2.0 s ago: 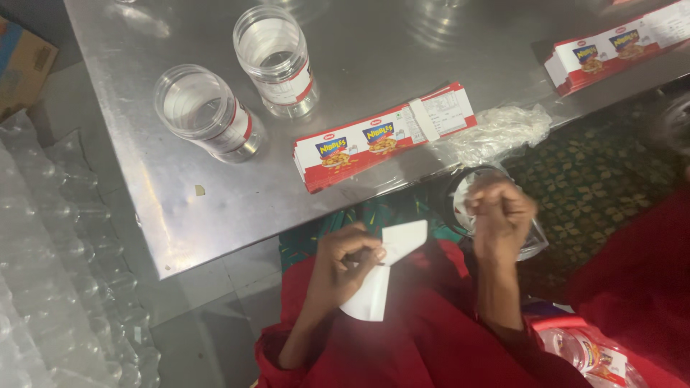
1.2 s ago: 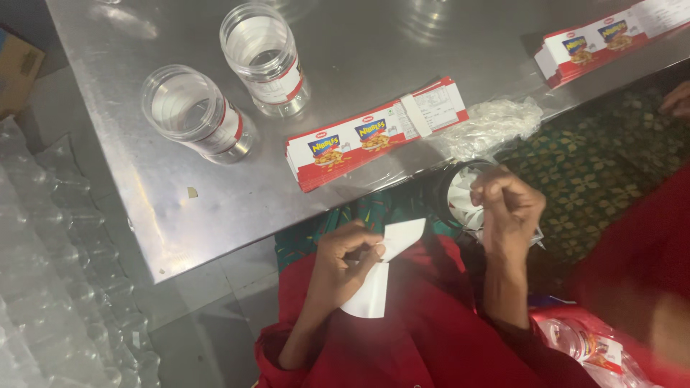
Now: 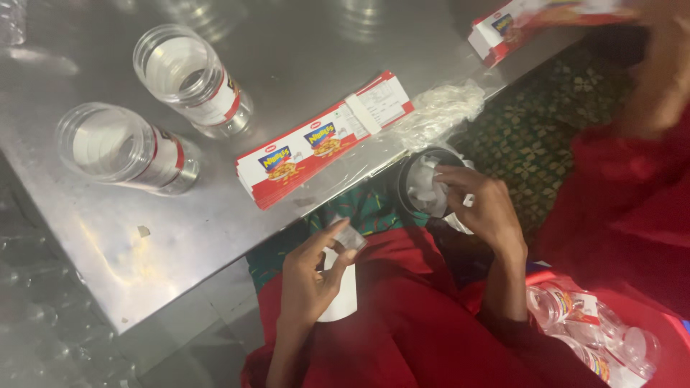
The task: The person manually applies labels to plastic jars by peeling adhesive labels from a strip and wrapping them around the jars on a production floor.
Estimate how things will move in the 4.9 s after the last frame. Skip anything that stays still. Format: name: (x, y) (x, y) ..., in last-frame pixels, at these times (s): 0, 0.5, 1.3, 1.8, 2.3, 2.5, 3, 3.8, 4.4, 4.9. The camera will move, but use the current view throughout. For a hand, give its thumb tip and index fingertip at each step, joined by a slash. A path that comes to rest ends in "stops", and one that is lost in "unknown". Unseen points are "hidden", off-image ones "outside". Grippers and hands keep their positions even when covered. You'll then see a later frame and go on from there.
red and white Nibbles label: (341, 282) (434, 322) (485, 199) (402, 237) (360, 296) (357, 294) (322, 266) (341, 207) (241, 217) (158, 193)
red and white Nibbles label: hidden hidden hidden hidden hidden hidden hidden (298, 169) (335, 236) (351, 215)
clear plastic jar: hidden outside outside (320, 292) (309, 310) (316, 312) (329, 280) (343, 211) (217, 227) (127, 185)
left hand: (352, 250)/(345, 221) (503, 262)/(515, 246) (369, 19)/(364, 15) (307, 268)/(308, 270) (300, 336)/(317, 256) (301, 323)/(320, 257) (288, 297)/(289, 242) (308, 242)/(302, 203) (230, 254)/(219, 238) (297, 266)/(303, 247)
right hand: (455, 189)/(444, 174) (383, 248)/(379, 185) (409, 191)/(413, 161) (425, 226)/(422, 206) (372, 276)/(359, 264) (366, 275)/(356, 263) (356, 283)/(350, 258) (363, 232)/(362, 225) (371, 189)/(373, 176) (381, 202)/(379, 193)

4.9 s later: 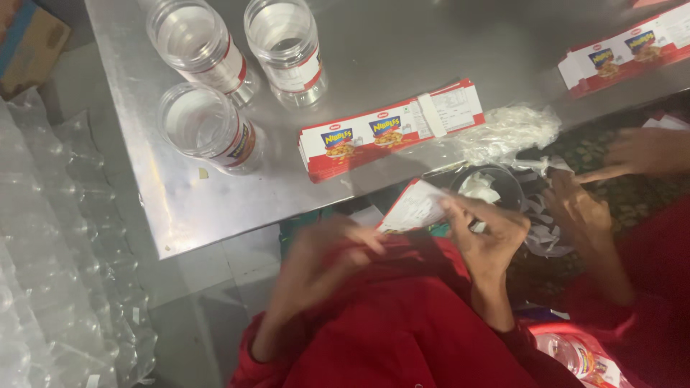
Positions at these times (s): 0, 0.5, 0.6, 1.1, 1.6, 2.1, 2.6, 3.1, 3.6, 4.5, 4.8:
red and white Nibbles label: (410, 208) (331, 226) (331, 210) (393, 241) (403, 259) (339, 213) (362, 276) (379, 271) (383, 284) (380, 271) (371, 289)
left hand: (353, 243)/(361, 226) (311, 214)/(310, 199) (341, 224)/(331, 208) (389, 241)/(383, 239) (401, 258)/(396, 257) (311, 221)/(305, 224) (350, 248)/(350, 243) (389, 247)/(383, 245) (393, 259)/(389, 259) (388, 253)/(380, 251) (384, 251)/(382, 248)
right hand: (445, 203)/(445, 193) (393, 264)/(388, 245) (398, 243)/(400, 205) (411, 225)/(413, 216) (433, 221)/(428, 228) (383, 262)/(389, 235) (406, 232)/(415, 210) (414, 225)/(424, 215) (419, 221)/(413, 227) (431, 216)/(425, 222) (382, 240)/(388, 234)

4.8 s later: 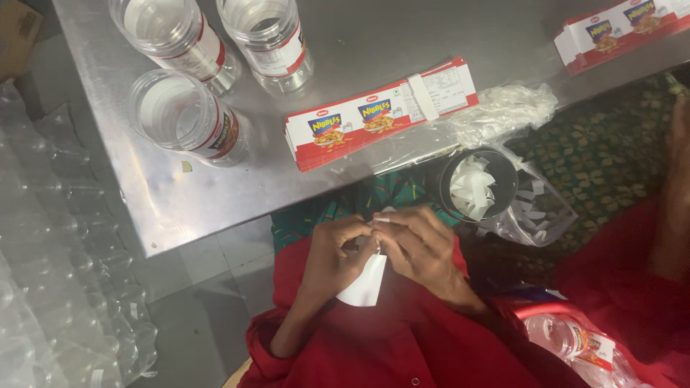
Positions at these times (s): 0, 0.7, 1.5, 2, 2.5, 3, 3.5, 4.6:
red and white Nibbles label: (365, 280) (375, 264) (392, 296) (442, 173) (438, 176) (467, 178) (520, 169) (383, 283)
clear plastic jar: hidden hidden hidden hidden outside outside (384, 240) (356, 286)
left hand: (378, 240)/(376, 238) (386, 250)/(382, 245) (487, 233)/(508, 242) outside outside (446, 5)/outside (398, 241)/(382, 178) (325, 306)/(356, 239)
right hand: (375, 230)/(380, 223) (508, 182)/(493, 182) (425, 237)/(424, 206) (450, 168)/(447, 173) (449, 166)/(447, 174) (478, 162)/(467, 169) (521, 175)/(503, 184) (401, 266)/(388, 248)

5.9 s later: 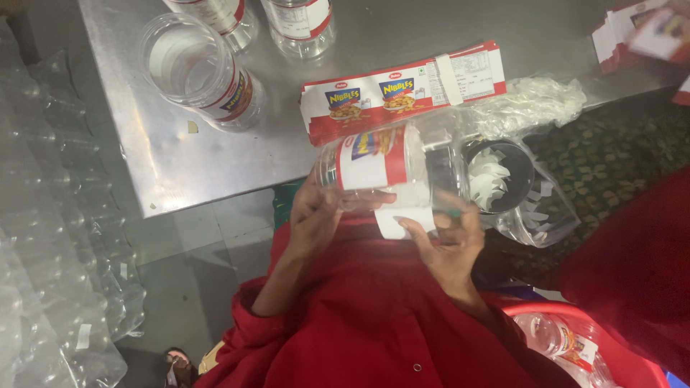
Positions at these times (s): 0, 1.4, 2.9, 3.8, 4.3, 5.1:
red and white Nibbles label: (233, 95) (233, 95) (402, 107) hidden hidden hidden
red and white Nibbles label: (372, 162) (446, 247) hidden (406, 197) (528, 348) hidden
clear plastic jar: (202, 73) (202, 73) (444, 121) hidden hidden hidden
clear plastic jar: (388, 167) (425, 235) hidden (406, 198) (528, 338) hidden
labelled clear plastic jar: (219, 19) (219, 19) (436, 254) outside hidden hidden
left hand: (334, 196)/(340, 153) (441, 266)/(438, 234) (408, 245)/(407, 213) (403, 197)/(403, 164) (473, 331)/(485, 319) (509, 321)/(524, 306)
right hand: (407, 224)/(429, 200) (343, 134)/(362, 75) (609, 273)/(643, 254) outside outside/(610, 335) (583, 341)/(611, 333)

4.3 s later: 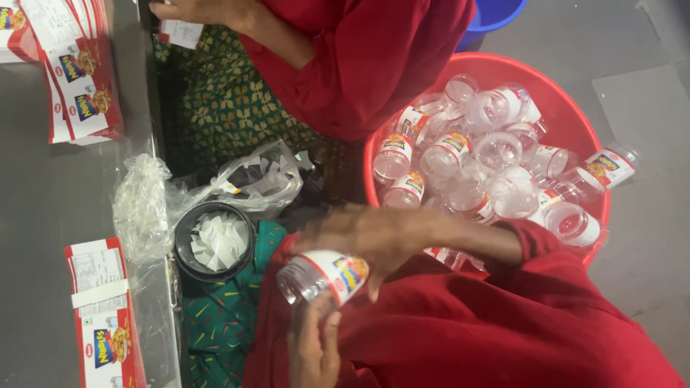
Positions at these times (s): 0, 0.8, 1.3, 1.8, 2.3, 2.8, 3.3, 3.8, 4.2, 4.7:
red and white Nibbles label: hidden hidden hidden (72, 371) (72, 386) (59, 382) outside outside outside outside
left hand: (333, 311)/(326, 294) (303, 303)/(292, 284) (271, 317)/(256, 302) outside outside outside outside outside outside outside
right hand: (373, 300)/(295, 242) (371, 172)/(362, 150) (186, 334)/(174, 326) (115, 377)/outside (113, 372)/(91, 381) (77, 368)/(58, 365) outside (151, 383)/(137, 380) outside outside

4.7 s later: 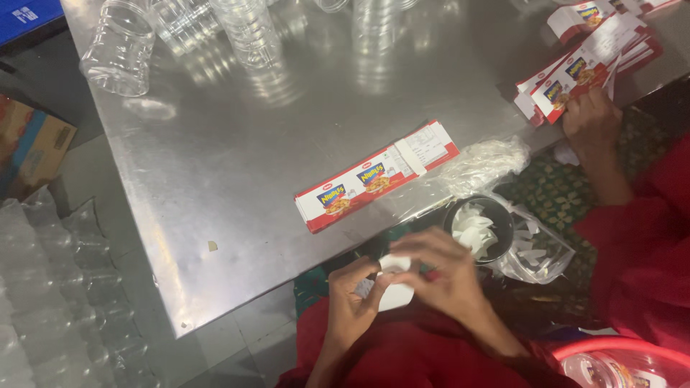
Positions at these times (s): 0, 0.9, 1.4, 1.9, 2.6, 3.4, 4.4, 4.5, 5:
red and white Nibbles label: (394, 285) (373, 269) (351, 287) (377, 302) (381, 322) (373, 324) (379, 329) (379, 330) (372, 353)
left hand: (391, 274)/(381, 277) (361, 273)/(355, 273) (256, 267)/(258, 269) (382, 285)/(377, 280) (389, 291)/(387, 288) (393, 297)/(391, 278) (396, 292)/(396, 282) (396, 292)/(396, 283) (417, 291)/(426, 295)
right hand: (400, 269)/(403, 253) (478, 246)/(421, 234) (400, 272)/(399, 260) (396, 266)/(397, 249) (414, 256)/(409, 262) (474, 220)/(494, 205) (452, 268)/(470, 256) (446, 282)/(467, 255) (377, 279)/(380, 250)

